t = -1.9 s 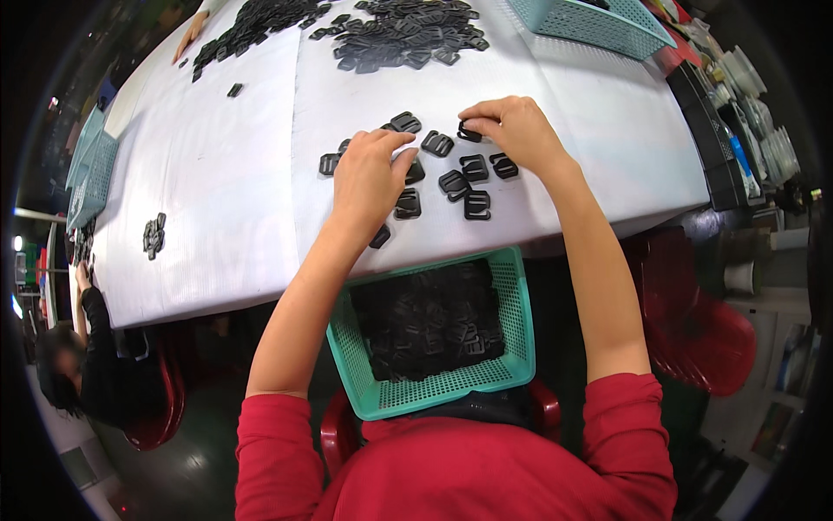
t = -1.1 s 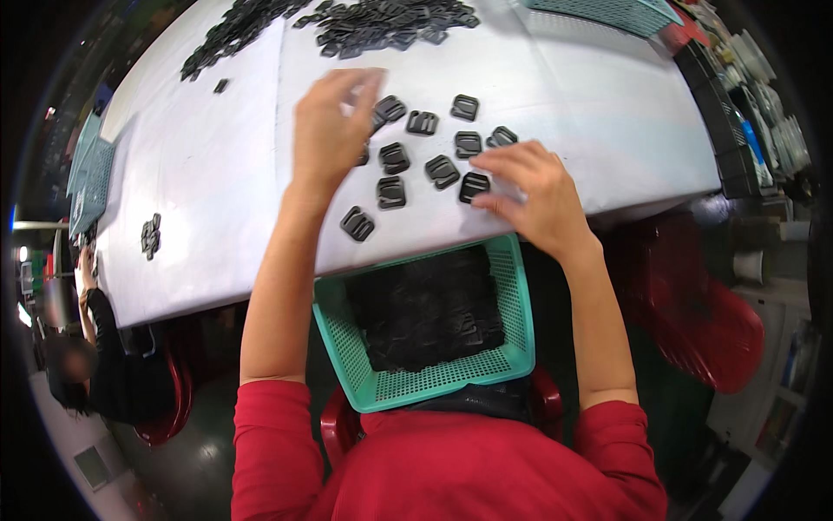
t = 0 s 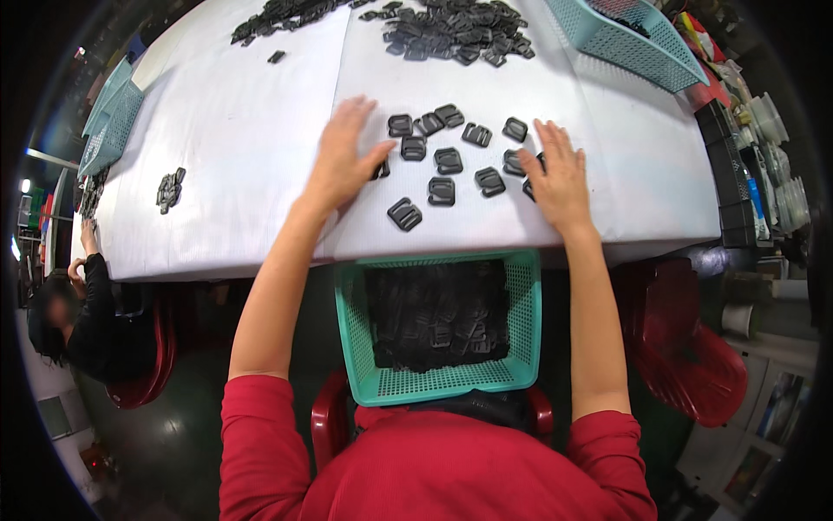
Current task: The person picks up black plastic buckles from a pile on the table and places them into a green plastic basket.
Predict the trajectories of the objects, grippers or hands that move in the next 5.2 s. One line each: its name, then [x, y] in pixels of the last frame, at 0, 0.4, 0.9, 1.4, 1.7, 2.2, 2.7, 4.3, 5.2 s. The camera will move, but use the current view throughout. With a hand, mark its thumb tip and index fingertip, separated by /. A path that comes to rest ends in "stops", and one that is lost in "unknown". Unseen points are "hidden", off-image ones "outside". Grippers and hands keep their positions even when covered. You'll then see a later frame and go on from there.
bunch of black buckles: [453, 162] [457, 192] hidden hidden hidden hidden hidden hidden hidden
bunch of black buckles: hidden [454, 42] [454, 42] [456, 58] [441, 95] [466, 123] [475, 134] hidden hidden
left hand: [390, 146]/[376, 108] [450, 176]/[446, 142] [383, 82]/[370, 62] [442, 46]/[441, 42] [433, 89]/[435, 82] [392, 151]/[391, 166] [409, 170]/[404, 145] [367, 153]/[373, 134] [395, 136]/[417, 122]
right hand: [517, 154]/[538, 125] [456, 175]/[463, 141] [529, 105]/[548, 80] [460, 45]/[480, 31] [439, 94]/[447, 78] [511, 138]/[521, 120] [443, 166]/[436, 137] [438, 142]/[428, 130] [479, 119]/[473, 107]

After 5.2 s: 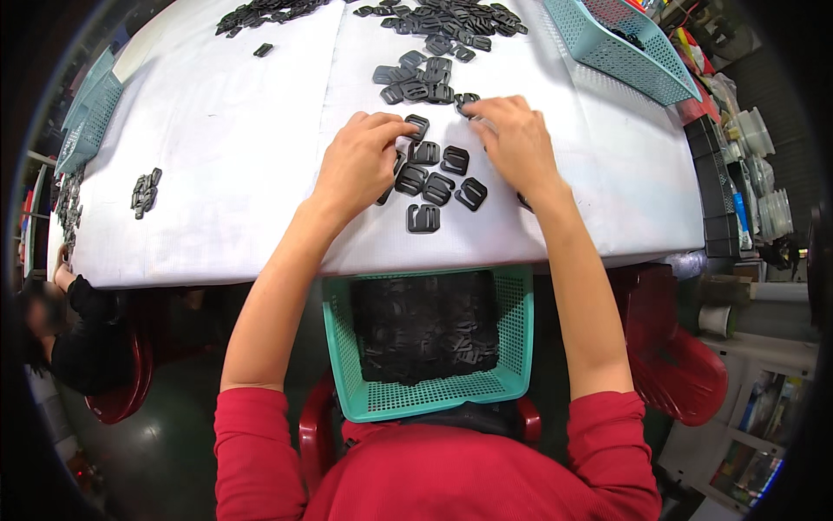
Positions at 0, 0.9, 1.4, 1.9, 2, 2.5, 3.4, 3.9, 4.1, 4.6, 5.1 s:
bunch of black buckles: [429, 180] [441, 238] hidden hidden hidden hidden hidden hidden hidden hidden hidden
black plastic buckle: hidden [530, 197] [526, 186] [496, 214] stops
black plastic buckle: hidden [500, 148] [504, 147] [479, 168] [474, 173] [444, 200] stops
left hand: [385, 143]/[408, 129] [415, 216]/[431, 184] [494, 160]/[505, 139] [487, 167]/[514, 154] [480, 173]/[511, 160] [493, 120]/[501, 105] [395, 87]/[390, 62] [406, 140]/[408, 122] [391, 128]/[392, 115] [395, 99]/[392, 88] [383, 90]/[386, 89]
right hand: [473, 127]/[466, 114] [446, 223]/[441, 196] [517, 200]/[525, 185] [516, 205]/[521, 185] [530, 193]/[537, 174] [527, 167]/[530, 153] [464, 102]/[461, 86] [444, 122]/[435, 108] [442, 131]/[425, 119] [452, 111]/[432, 92] [455, 101]/[437, 86]

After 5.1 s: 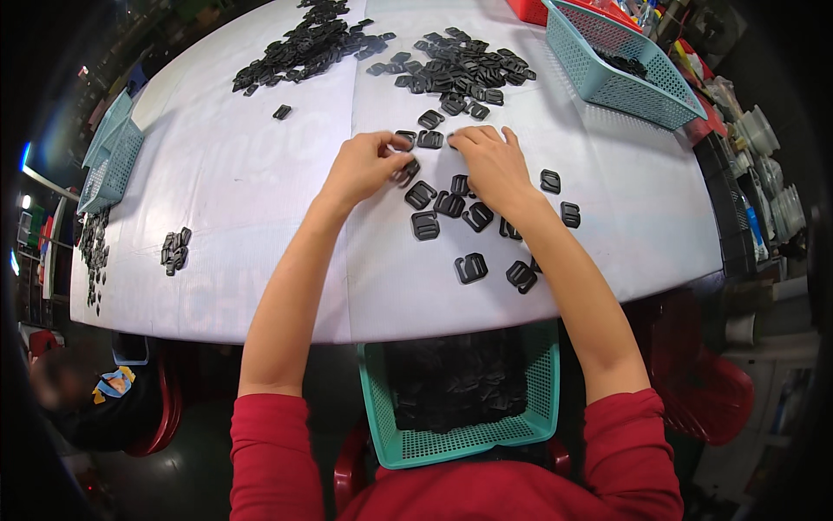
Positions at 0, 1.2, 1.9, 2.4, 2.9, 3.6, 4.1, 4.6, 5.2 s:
bunch of black buckles: hidden [463, 198] [463, 198] [463, 198] [463, 198] [481, 198] [476, 194] [484, 200] [482, 309]
left hand: [406, 152]/[408, 150] [369, 140]/[381, 129] [371, 142]/[381, 130] [413, 147]/[406, 128] [377, 116]/[394, 111] [462, 146]/[451, 122] [427, 128]/[440, 118] [468, 160]/[468, 137] [468, 315]/[476, 294]
right hand: [477, 158]/[458, 143] [468, 117]/[450, 100] [471, 116]/[447, 105] [570, 188]/[576, 163] [521, 231]/[522, 209] [510, 169]/[519, 137] [504, 150]/[502, 142] [514, 149]/[503, 138] [510, 305]/[494, 290]

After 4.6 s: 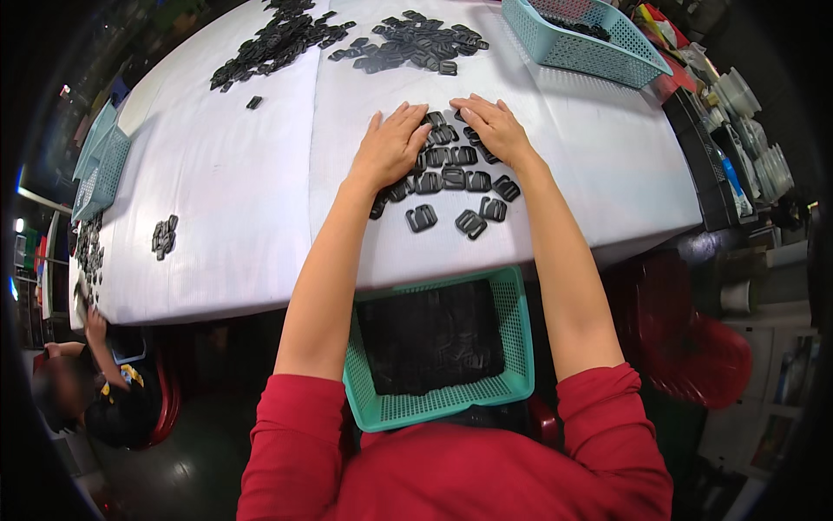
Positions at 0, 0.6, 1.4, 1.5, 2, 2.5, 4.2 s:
bunch of black buckles: [442, 163] [440, 261] hidden hidden hidden hidden hidden
bunch of black buckles: [416, 43] [416, 43] [418, 48] [420, 49] [422, 128] [432, 169] hidden
left hand: [419, 125]/[420, 105] [419, 260]/[428, 242] [388, 48]/[364, 36] [403, 43]/[385, 34] [409, 137]/[408, 125] [384, 202]/[392, 177] [411, 184]/[417, 160]
right hand: [465, 112]/[456, 104] [461, 250]/[447, 239] [447, 31]/[465, 24] [430, 33]/[443, 24] [412, 110]/[411, 105] [462, 190]/[459, 174] [450, 194]/[448, 176]

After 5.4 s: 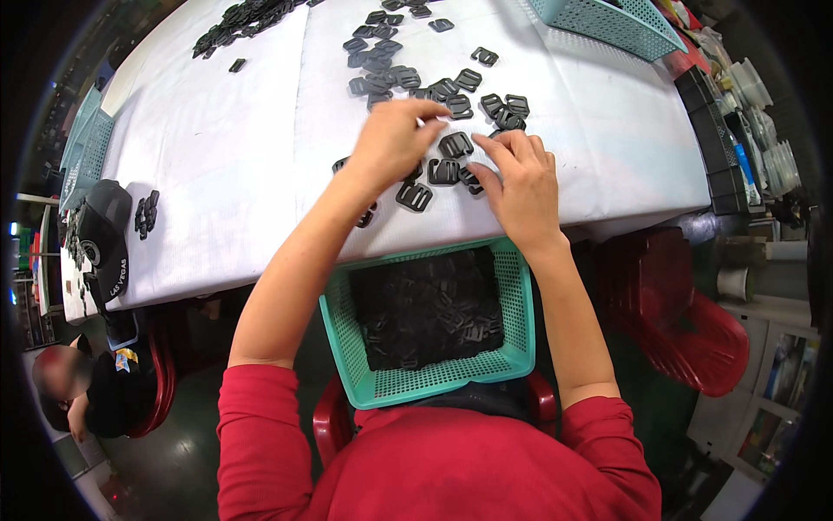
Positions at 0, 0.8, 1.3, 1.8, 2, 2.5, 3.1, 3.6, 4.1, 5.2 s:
bunch of black buckles: [436, 173] [428, 244] hidden hidden hidden hidden hidden hidden hidden hidden
black plastic buckle: hidden [528, 162] [526, 170] [519, 176] stops
left hand: [436, 119]/[441, 113] [441, 226]/[449, 210] [435, 202]/[453, 178] [459, 133]/[473, 113] [480, 121]/[493, 101] [499, 124]/[508, 105] [473, 84]/[465, 75] [492, 113]/[494, 92] [448, 64]/[452, 54] [396, 117]/[384, 104]
right hand: [470, 171]/[474, 147] [478, 240]/[470, 226] [518, 185]/[525, 158] [493, 201]/[509, 165] [505, 157]/[514, 125] [529, 115]/[521, 99] [530, 115]/[524, 105] [540, 134]/[534, 108] [503, 68]/[494, 54] [448, 98]/[440, 81]

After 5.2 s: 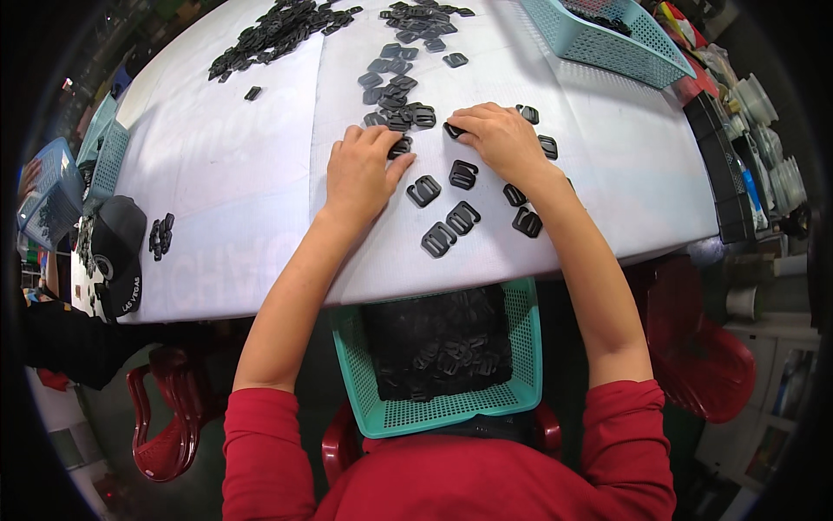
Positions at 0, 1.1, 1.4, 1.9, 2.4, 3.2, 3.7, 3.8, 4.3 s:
black plastic buckle: hidden hidden hidden hidden hidden [401, 90] [421, 132] stops
left hand: [410, 157]/[398, 142] [389, 137]/[390, 123] [384, 128]/[383, 118] [351, 122]/[351, 108] [361, 124]/[368, 103] [363, 114]/[384, 101] [367, 96]/[378, 79] [364, 113]/[376, 97] [349, 105]/[361, 90]
right hand: [462, 137]/[454, 120] [451, 149]/[443, 137] [558, 116]/[555, 97] [458, 74]/[454, 60] [405, 103]/[394, 94] [409, 104]/[414, 90] [446, 86]/[417, 72] [458, 96]/[428, 81] [465, 79]/[445, 66]

